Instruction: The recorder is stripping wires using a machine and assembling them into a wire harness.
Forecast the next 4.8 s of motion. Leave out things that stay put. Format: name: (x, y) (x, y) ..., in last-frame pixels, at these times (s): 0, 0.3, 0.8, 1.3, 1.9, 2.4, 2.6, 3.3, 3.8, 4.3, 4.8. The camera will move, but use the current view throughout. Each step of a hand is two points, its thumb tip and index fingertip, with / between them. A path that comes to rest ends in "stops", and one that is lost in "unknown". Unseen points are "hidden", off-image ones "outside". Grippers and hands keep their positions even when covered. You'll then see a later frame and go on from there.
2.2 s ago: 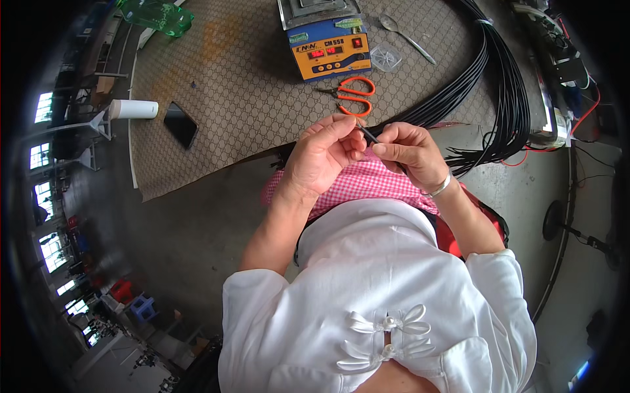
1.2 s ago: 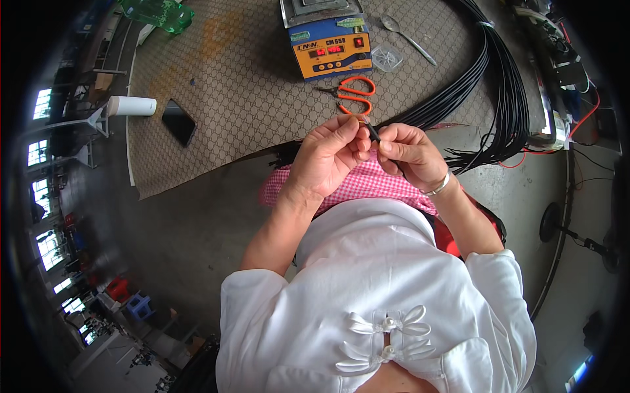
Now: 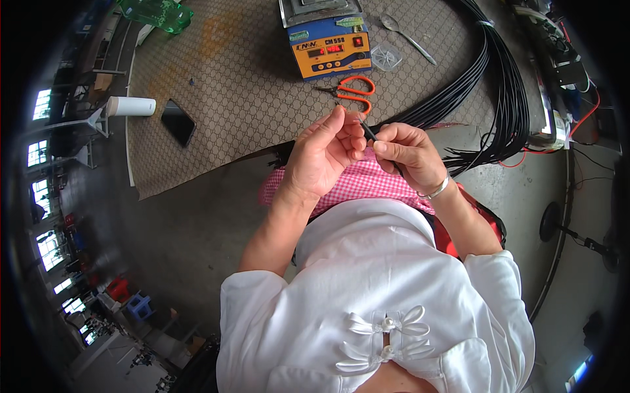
left hand: (337, 108)/(357, 118) (343, 114)/(356, 122) (344, 115)/(355, 123) (341, 114)/(355, 120) (347, 121)/(355, 124) (346, 116)/(356, 122) (345, 117)/(355, 122) (344, 118)/(356, 126) (341, 115)/(355, 128) (341, 117)/(353, 130) (337, 120)/(349, 122)

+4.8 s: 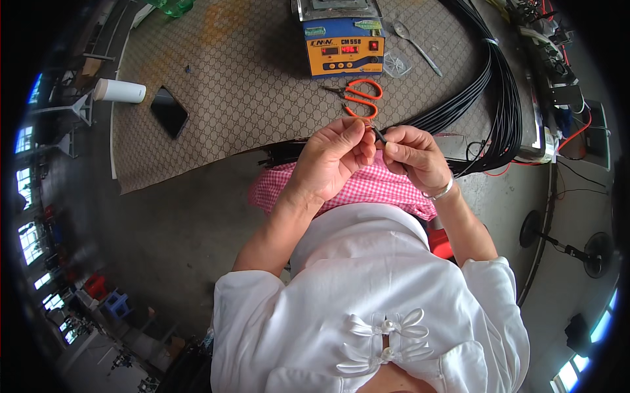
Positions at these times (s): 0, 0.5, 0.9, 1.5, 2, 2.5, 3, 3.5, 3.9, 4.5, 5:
black cable with stripped end: (382, 139) (419, 73) (417, 70) (418, 66) (417, 65) outside outside outside (362, 0) outside outside
left hand: (354, 123)/(366, 126) (341, 118)/(351, 120) (337, 124)/(345, 126) unknown
right hand: (394, 143)/(387, 142) (425, 82)/(423, 74) (423, 70)/(421, 69) (425, 68)/(423, 64) (424, 66)/(422, 62) outside outside outside outside outside outside

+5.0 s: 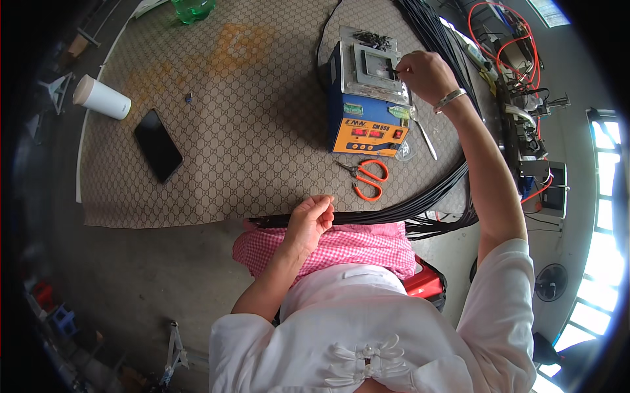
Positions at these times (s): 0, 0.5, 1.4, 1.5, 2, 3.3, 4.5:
black cable with stripped end: (397, 70) (401, 68) (402, 72) (404, 72) (402, 73) (410, 155) (409, 204)
right hand: (406, 68)/(402, 69) (409, 65)/(408, 66) (407, 70)/(405, 69) (408, 75)/(407, 69) (407, 77)/(407, 71) (415, 163)/(416, 152) (411, 178)/(405, 172)

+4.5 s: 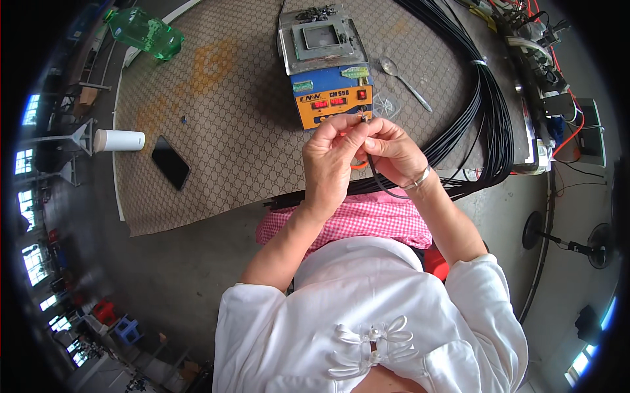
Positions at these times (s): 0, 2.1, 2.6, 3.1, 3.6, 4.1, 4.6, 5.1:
black cable with stripped end: (372, 165) (331, 197) (330, 198) (332, 206) (331, 202) (332, 199) (331, 205) (332, 206)
orange-handled scissors: (358, 160) (373, 180) (372, 180) (402, 138) (373, 184) (373, 187) (374, 180) (373, 178)
left hand: (360, 127)/(360, 118) (324, 160)/(333, 147) (328, 161)/(333, 149) (324, 171)/(332, 161) (332, 171)/(329, 153) (335, 173)/(329, 148) (334, 172)/(331, 159) (330, 175)/(332, 161)
right hand: (371, 137)/(364, 132) (375, 169)/(349, 185) (372, 169)/(348, 184) (412, 117)/(378, 132) (369, 181)/(354, 188) (367, 187)/(354, 192) (366, 175)/(354, 179) (359, 178)/(361, 167)

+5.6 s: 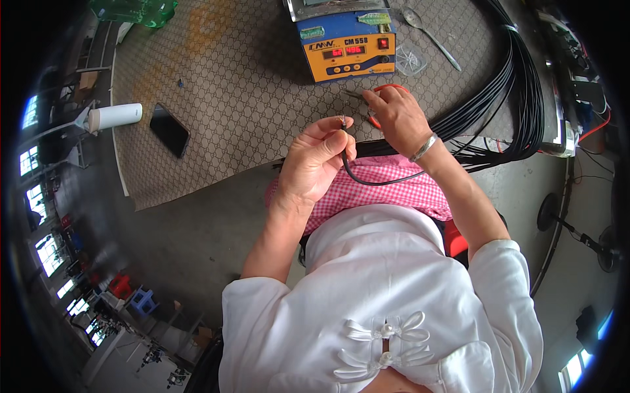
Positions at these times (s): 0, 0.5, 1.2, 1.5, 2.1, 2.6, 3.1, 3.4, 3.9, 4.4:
black cable with stripped end: (349, 174) (365, 164) (359, 123) (362, 119) (378, 29) outside outside outside (438, 42) (519, 186)
left hand: (339, 134)/(345, 120) (344, 124)/(342, 115) (325, 108)/(340, 116) (327, 108)/(343, 111) (326, 112)/(339, 110) (325, 120)/(334, 117) (323, 121)/(332, 119) (326, 121)/(335, 118) (344, 130)/(352, 128) (373, 141)/(380, 141)
right hand: (377, 111)/(371, 94) (355, 150)/(354, 131) (372, 131)/(367, 134) (377, 124)/(371, 130) (391, 39)/(386, 32) outside outside outside (455, 45)/(445, 46) (477, 189)/(481, 187)

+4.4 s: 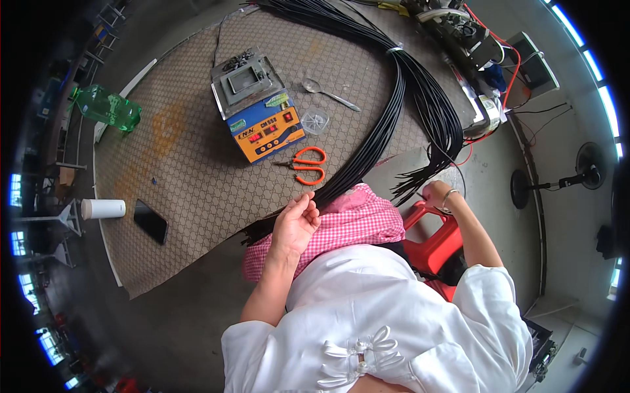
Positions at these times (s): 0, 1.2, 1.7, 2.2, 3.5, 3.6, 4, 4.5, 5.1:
black cable with stripped end: hidden hidden (347, 181) (295, 234) (320, 227) (321, 221) (331, 214) (324, 214) (326, 209)
left hand: (303, 196)/(308, 194) (363, 178)/(356, 151) (365, 180)/(358, 158) (291, 208)/(296, 211) (310, 235)/(310, 233) (302, 235)/(301, 232) (300, 232)/(304, 231) (315, 213)/(312, 218) (313, 211)/(319, 203)
right hand: (425, 201)/(428, 198) (398, 93)/(396, 103) (401, 87)/(407, 99) (410, 120)/(404, 129) (334, 221)/(341, 215) (350, 205)/(357, 201) (372, 200)/(373, 193) (337, 214)/(336, 210) (334, 211)/(333, 217)

